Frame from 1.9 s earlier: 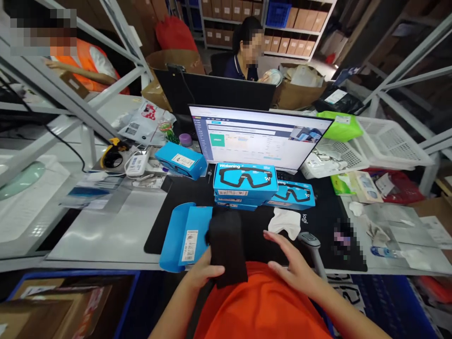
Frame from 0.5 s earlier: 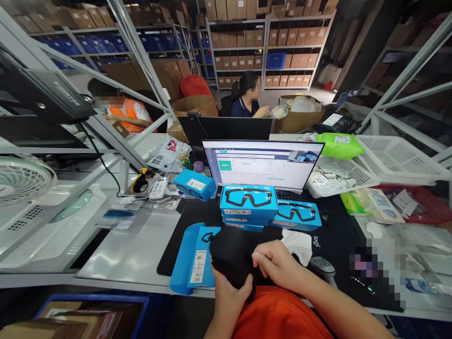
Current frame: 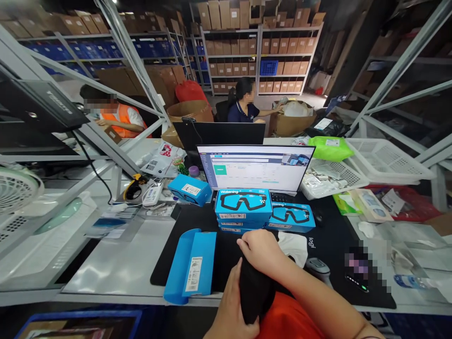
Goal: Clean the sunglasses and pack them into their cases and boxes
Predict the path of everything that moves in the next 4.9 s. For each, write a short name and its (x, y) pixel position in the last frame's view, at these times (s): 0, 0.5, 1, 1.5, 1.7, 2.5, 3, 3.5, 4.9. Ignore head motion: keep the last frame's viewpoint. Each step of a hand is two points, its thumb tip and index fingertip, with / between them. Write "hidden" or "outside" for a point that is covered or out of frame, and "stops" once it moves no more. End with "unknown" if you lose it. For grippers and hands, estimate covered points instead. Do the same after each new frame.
black zippered glasses case: (254, 282) (235, 279) (231, 281) (238, 278) (239, 275) (247, 268) (241, 266) (243, 266) (244, 263)
grey drawstring pouch: hidden (240, 269) (241, 268) (253, 266) (255, 265) (256, 255) (291, 252) (271, 252) (273, 255)
left hand: (252, 310)/(241, 262) (234, 286)/(226, 268) (238, 295)/(234, 270) (242, 291)/(239, 266) (245, 287)/(242, 262) (251, 280)/(247, 254) (240, 279)/(240, 265) (242, 283)/(241, 268) (248, 271)/(248, 264)
right hand: (240, 240)/(248, 254) (255, 286)/(241, 270) (251, 280)/(247, 271) (262, 253)/(269, 264) (262, 259)/(268, 268) (256, 270)/(257, 242) (292, 261)/(292, 241) (265, 266)/(252, 258) (271, 278)/(263, 278)

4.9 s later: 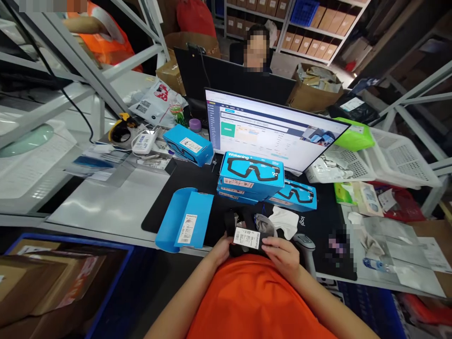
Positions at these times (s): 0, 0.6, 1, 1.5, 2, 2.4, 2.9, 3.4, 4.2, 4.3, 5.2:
black zippered glasses case: (237, 229) (237, 227) (235, 226) (234, 228) (233, 230) (237, 231) (233, 227) (224, 223) (229, 220) stops
grey drawstring pouch: (263, 224) (263, 224) (263, 224) (263, 224) (263, 224) (263, 224) (263, 224) (263, 224) (265, 240) stops
small barcode tag card: (246, 238) (244, 245) (246, 228) (239, 220) (239, 221) (242, 220) (238, 222) (230, 221) stops
yellow cloth in clear packet: hidden hidden hidden hidden hidden (247, 230) (284, 221) (277, 215) (280, 220) stops
left hand: (240, 236)/(240, 230) (239, 239)/(237, 230) (235, 241)/(238, 227) (238, 240)/(238, 232) (235, 243)/(241, 231) (238, 242)/(239, 228) (232, 235)/(231, 228) (225, 228)/(219, 219) (259, 245)/(265, 231) (260, 248)/(268, 235) (262, 245)/(267, 238)
right hand: (268, 249)/(261, 248) (267, 250)/(259, 253) (256, 243)/(249, 243) (248, 234)/(244, 235) (243, 245)/(241, 241) (257, 228)/(251, 229) (299, 230)/(293, 230) (289, 229)/(281, 222) (273, 242)/(264, 232) (271, 243)/(261, 233) (257, 290)/(245, 286)

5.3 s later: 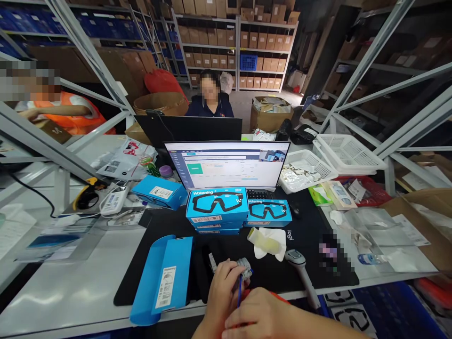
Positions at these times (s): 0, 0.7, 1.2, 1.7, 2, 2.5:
grey drawstring pouch: (244, 273) (240, 279) (235, 276) (231, 274) (226, 267) (228, 276)
right hand: (235, 334)/(222, 332) (246, 292)/(239, 294) (255, 277)/(245, 279) (250, 269)/(242, 273) (241, 268)/(231, 272) (249, 286)/(234, 288)

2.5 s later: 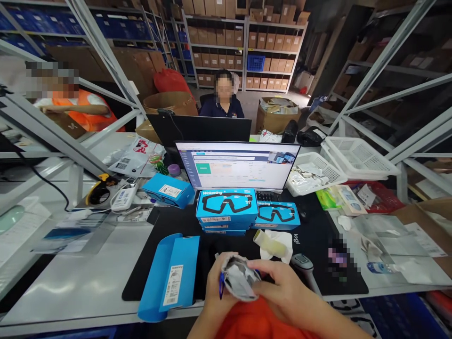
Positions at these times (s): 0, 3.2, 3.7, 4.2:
grey drawstring pouch: (239, 279) (248, 253) (239, 244) (239, 244)
left hand: (245, 279)/(237, 258) (235, 259)/(241, 248) unknown

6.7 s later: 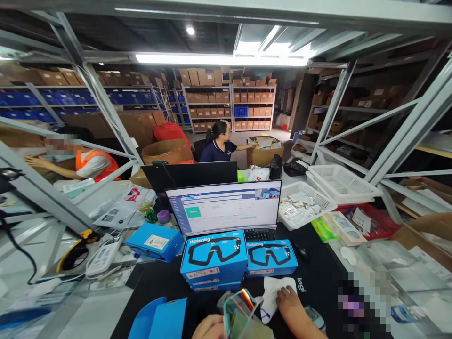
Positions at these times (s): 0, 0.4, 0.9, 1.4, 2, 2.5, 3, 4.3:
mirrored sports sunglasses: hidden (242, 314) (238, 321) (243, 317) (254, 332) (245, 316) (249, 325) outside
white cleaning cloth: (276, 296) (282, 323) (271, 312) (219, 311) (240, 276) (238, 287) (240, 315) (249, 319)
right hand: (280, 303)/(277, 307) (300, 306)/(305, 327) (301, 320)/(301, 330) outside (257, 306)/(272, 322) (254, 311)/(272, 330) outside outside/(281, 337)

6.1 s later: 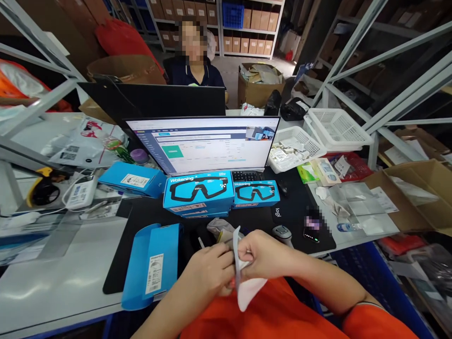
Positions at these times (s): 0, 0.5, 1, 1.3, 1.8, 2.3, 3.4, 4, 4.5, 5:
mirrored sports sunglasses: (233, 273) (244, 270) (235, 249) (250, 241) (252, 227) (269, 235) (273, 235) (271, 241) (272, 239) (272, 245)
white cleaning cloth: (244, 271) (261, 254) (286, 250) (262, 252) (257, 239) (277, 246) (280, 251) (286, 247) (286, 245) (283, 239)
left hand: (230, 266)/(230, 273) (215, 272)/(226, 278) (219, 264)/(222, 273) (247, 264)/(244, 255) (255, 252)/(248, 249) (271, 262)/(263, 263) (270, 258)/(267, 258) (270, 264)/(265, 262) (267, 262)/(267, 261) (267, 260)/(265, 258)
right hand: (245, 277)/(258, 253) (267, 283)/(272, 244) (280, 250)/(288, 256) (244, 278)/(268, 281) (249, 242)/(273, 252) (262, 250)/(287, 269) (274, 253)/(294, 264) (283, 239)/(293, 250) (282, 238)/(296, 246) (278, 231)/(289, 240)

